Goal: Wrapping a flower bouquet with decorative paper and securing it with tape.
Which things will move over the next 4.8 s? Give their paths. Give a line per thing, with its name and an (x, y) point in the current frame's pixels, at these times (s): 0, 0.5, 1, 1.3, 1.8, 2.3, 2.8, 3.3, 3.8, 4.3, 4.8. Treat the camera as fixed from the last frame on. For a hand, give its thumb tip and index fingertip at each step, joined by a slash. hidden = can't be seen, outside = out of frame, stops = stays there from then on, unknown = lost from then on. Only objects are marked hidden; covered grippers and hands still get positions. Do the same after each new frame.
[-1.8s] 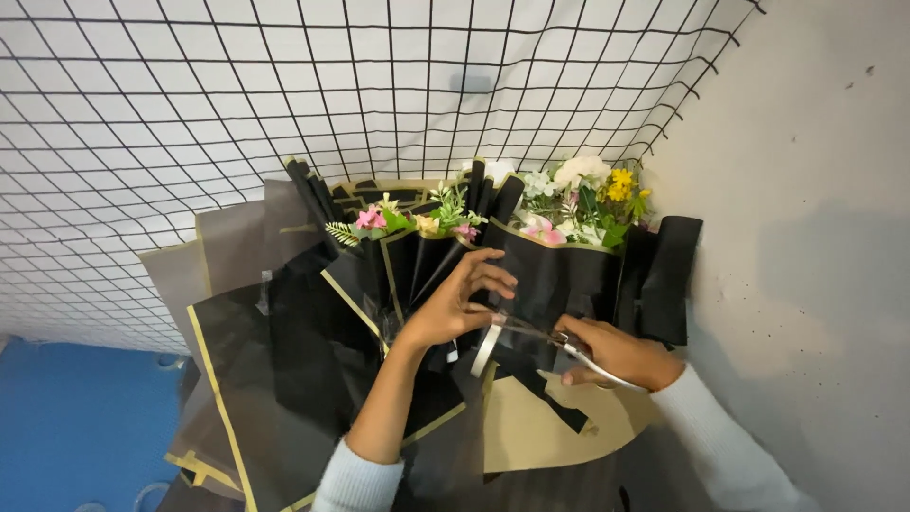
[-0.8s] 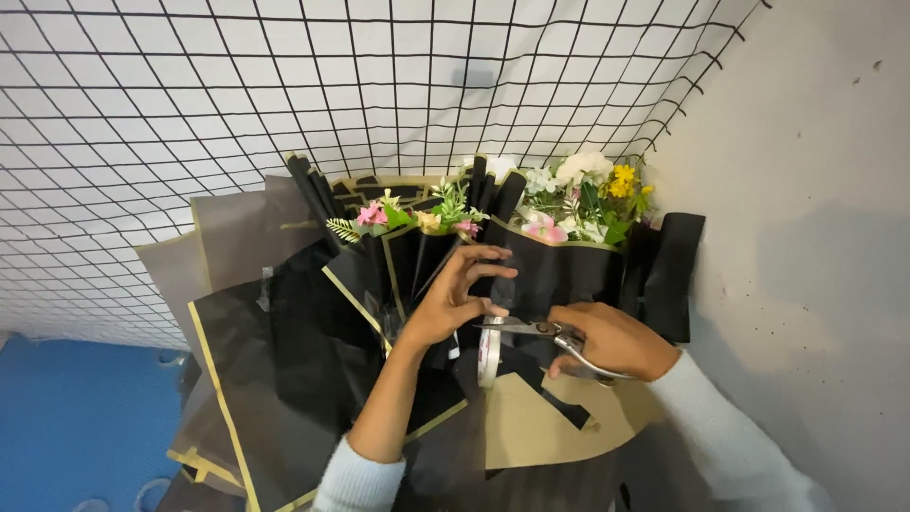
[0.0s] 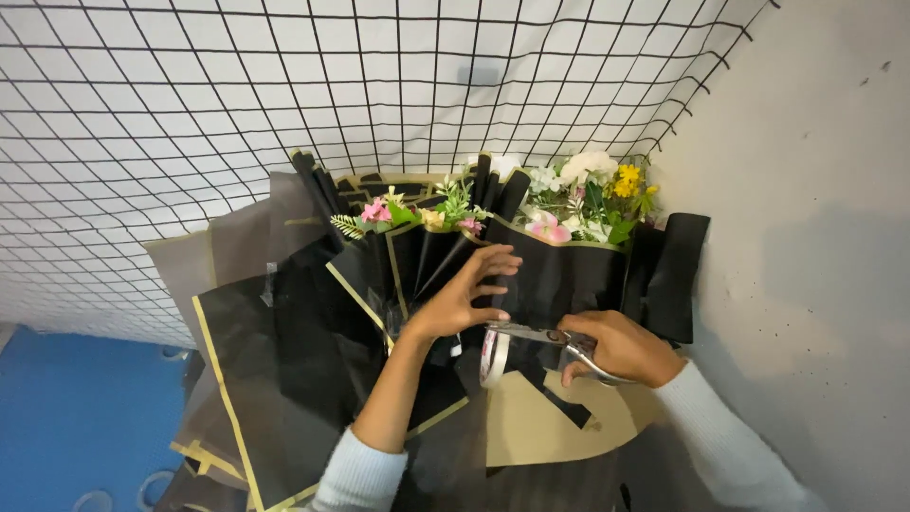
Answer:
silver scissors: (566, 340) (572, 338) (562, 350) (558, 346) (560, 346) (560, 344) (562, 343) (552, 334) (513, 325) (508, 310) (508, 310)
roll of clear tape: (493, 356) (495, 351) (496, 359) (494, 359) (497, 359) (495, 357) (495, 352) (496, 346) (472, 344) stops
left hand: (509, 316)/(511, 247) (514, 329)/(515, 252) (506, 323)/(513, 246) (502, 313)/(509, 253) (501, 328)/(502, 235) (505, 318)/(492, 224) (508, 311)/(495, 228) (496, 285)/(481, 220) (448, 266)/(445, 206) (430, 268)/(431, 202) (467, 275)/(464, 215)
right hand: (562, 387)/(550, 334) (564, 387)/(558, 329) (557, 390)/(560, 341) (552, 386)/(556, 340) (554, 390)/(562, 341) (552, 382)/(559, 341) (556, 377)/(562, 337) (544, 368)/(551, 338) (500, 356)/(511, 315) (543, 268)/(531, 258) (504, 246)/(505, 250)

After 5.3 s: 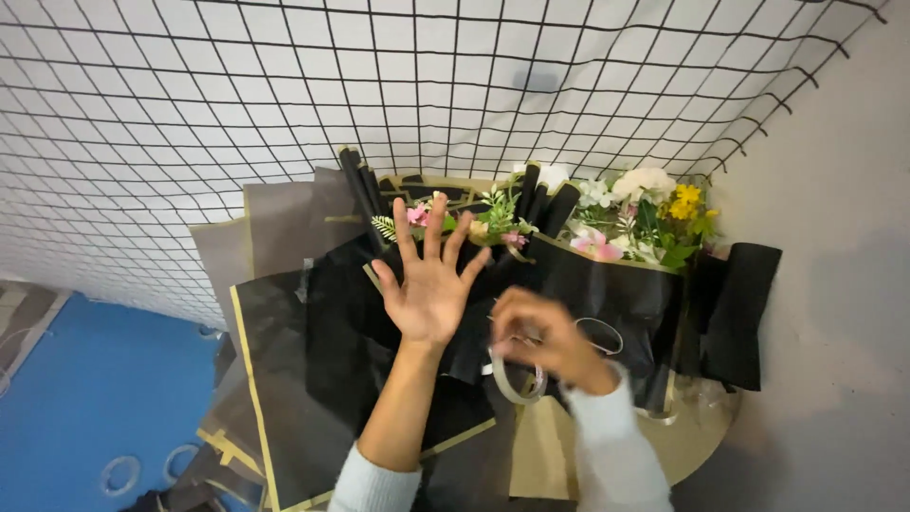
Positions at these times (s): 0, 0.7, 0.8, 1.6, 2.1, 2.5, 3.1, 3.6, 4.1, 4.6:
left hand: (371, 264)/(397, 202) (360, 257)/(393, 200) (362, 258)/(395, 202) (408, 277)/(455, 208) (451, 299)/(451, 212) (362, 253)/(395, 200) (338, 257)/(369, 202) (300, 264)/(321, 206) (302, 260)/(324, 206) (328, 254)/(361, 203)
right hand: (487, 355)/(496, 345) (445, 344)/(457, 339) (444, 337)/(461, 333) (512, 283)/(513, 280) (533, 293)/(543, 302) (479, 328)/(495, 336) (454, 371)/(466, 366) (404, 397)/(421, 394) (403, 392)/(429, 388) (443, 340)/(440, 330)

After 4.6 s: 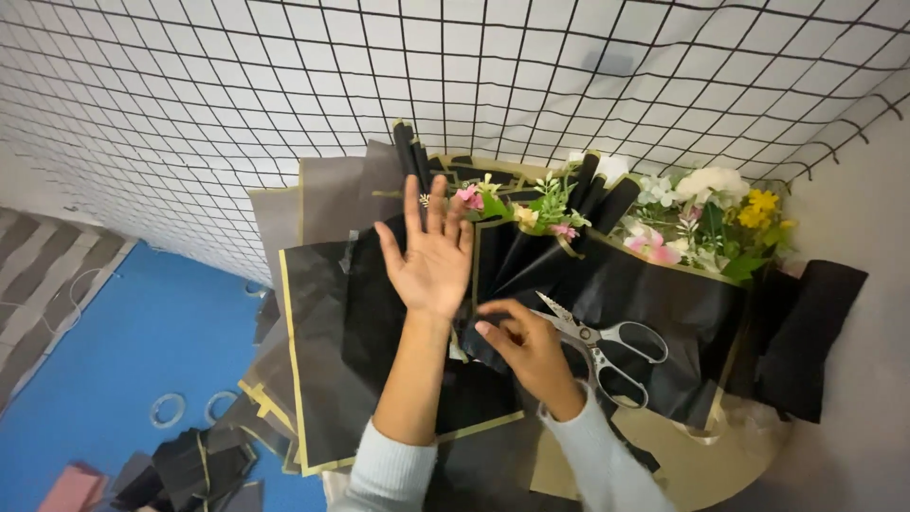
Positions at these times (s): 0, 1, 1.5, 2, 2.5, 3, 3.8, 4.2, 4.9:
left hand: (374, 227)/(411, 179) (345, 230)/(367, 183) (361, 224)/(389, 176) (445, 252)/(545, 230) (346, 243)/(376, 198) (335, 244)/(352, 198) (435, 239)/(482, 222) (502, 262)/(544, 247) (373, 173)/(402, 136)
right hand: (479, 326)/(477, 315) (429, 379)/(449, 389) (424, 392)/(472, 395) (571, 293)/(561, 298) (491, 377)/(497, 381) (425, 406)/(431, 417) (473, 339)/(486, 352) (524, 265)/(514, 273) (426, 424)/(456, 446)

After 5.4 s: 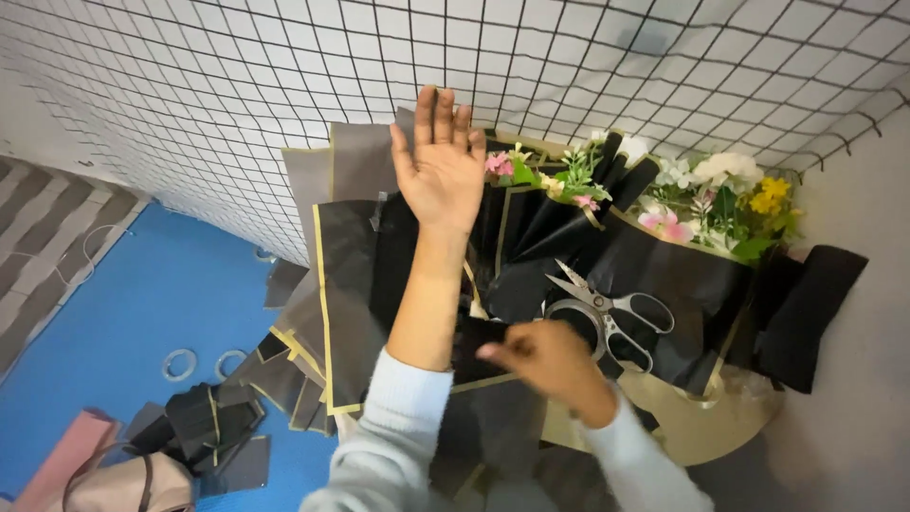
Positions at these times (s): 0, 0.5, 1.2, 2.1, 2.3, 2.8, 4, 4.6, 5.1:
silver scissors: (611, 309) (600, 301) (659, 351) (638, 358) stops
roll of clear tape: (574, 330) (574, 330) (589, 344) (578, 357) stops
black gold-edged wrapping sheet: (663, 292) (663, 292) (677, 299) (574, 262) (572, 288) (600, 313) (582, 325) (553, 310) (521, 333)
left hand: (395, 126)/(428, 91) (547, 263)/(546, 253) (608, 259)/(611, 221) (484, 188)/(485, 172) (526, 268)/(510, 230) (519, 306)/(539, 286) (541, 317)/(524, 332) (547, 336)/(525, 331) (498, 345)/(481, 349)
right hand: (479, 349)/(526, 368) (601, 327)/(613, 287) (643, 354)/(651, 338) (653, 318)/(664, 283) (609, 290)/(625, 273) (608, 319)/(624, 295) (583, 328)/(613, 279) (565, 314)/(581, 302) (524, 346)/(536, 321)

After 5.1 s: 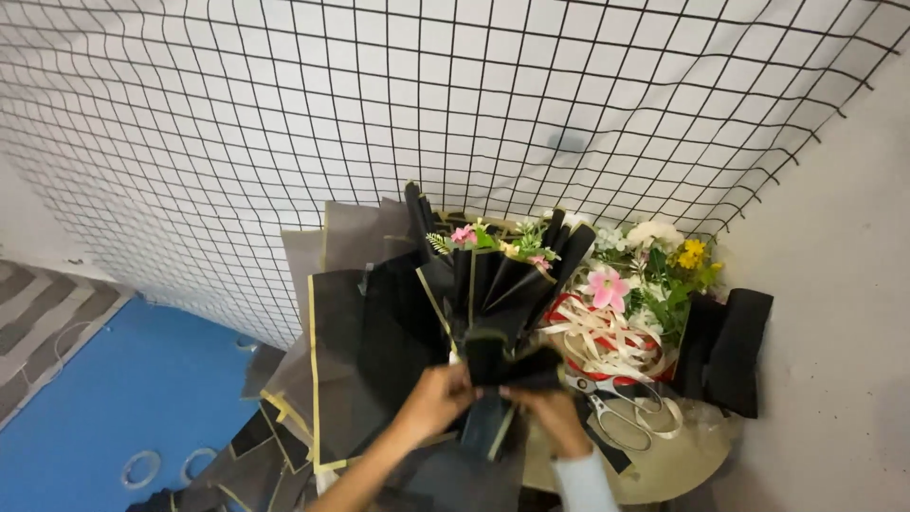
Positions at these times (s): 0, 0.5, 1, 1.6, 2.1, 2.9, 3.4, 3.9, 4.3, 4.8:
black gold-edged wrapping sheet: (498, 377) (467, 307) (476, 298) (482, 301) (487, 308) (480, 305) stops
left hand: (479, 393)/(463, 397) (451, 326)/(441, 337) (461, 326)/(465, 326) (457, 340)/(476, 325) (479, 317)/(472, 323) (482, 308)/(472, 319) (478, 311)/(465, 326) (479, 312)/(461, 322) (477, 329)/(470, 332) (482, 358)/(481, 332)
right hand: (502, 392)/(512, 371) (467, 323)/(498, 303) (485, 323)/(487, 320) (485, 335)/(483, 325) (490, 362)/(479, 359) (429, 378)/(428, 369) (433, 380)/(437, 377) (446, 388)/(442, 390) (498, 388)/(503, 393) (492, 345)/(497, 341)

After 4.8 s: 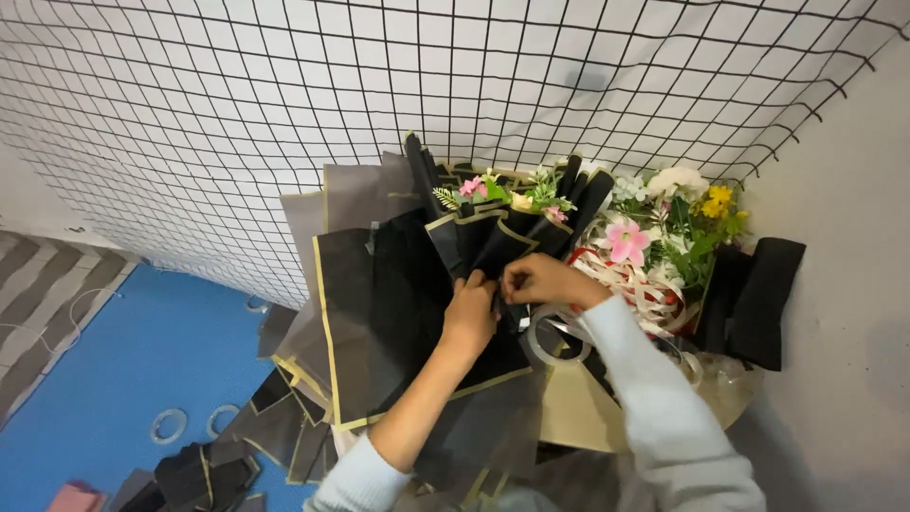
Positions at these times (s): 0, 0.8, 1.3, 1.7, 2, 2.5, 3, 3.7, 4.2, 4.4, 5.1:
left hand: (494, 317)/(492, 290) (494, 317)/(492, 294) (491, 318)/(491, 287) (493, 319)/(490, 280) (490, 319)/(490, 278) (491, 280)/(491, 279) (497, 270)/(494, 288) (496, 268)/(493, 293) (496, 272)/(493, 286) (494, 276)/(492, 283) (497, 319)/(493, 276)
right hand: (505, 305)/(511, 300) (504, 300)/(505, 292) (500, 291)/(515, 266) (511, 279)/(517, 271) (506, 287)/(508, 281) (500, 323)/(494, 319) (441, 362)/(427, 347) (438, 348)/(427, 333) (438, 353)/(428, 337) (439, 349)/(430, 336) (531, 310)/(531, 306)

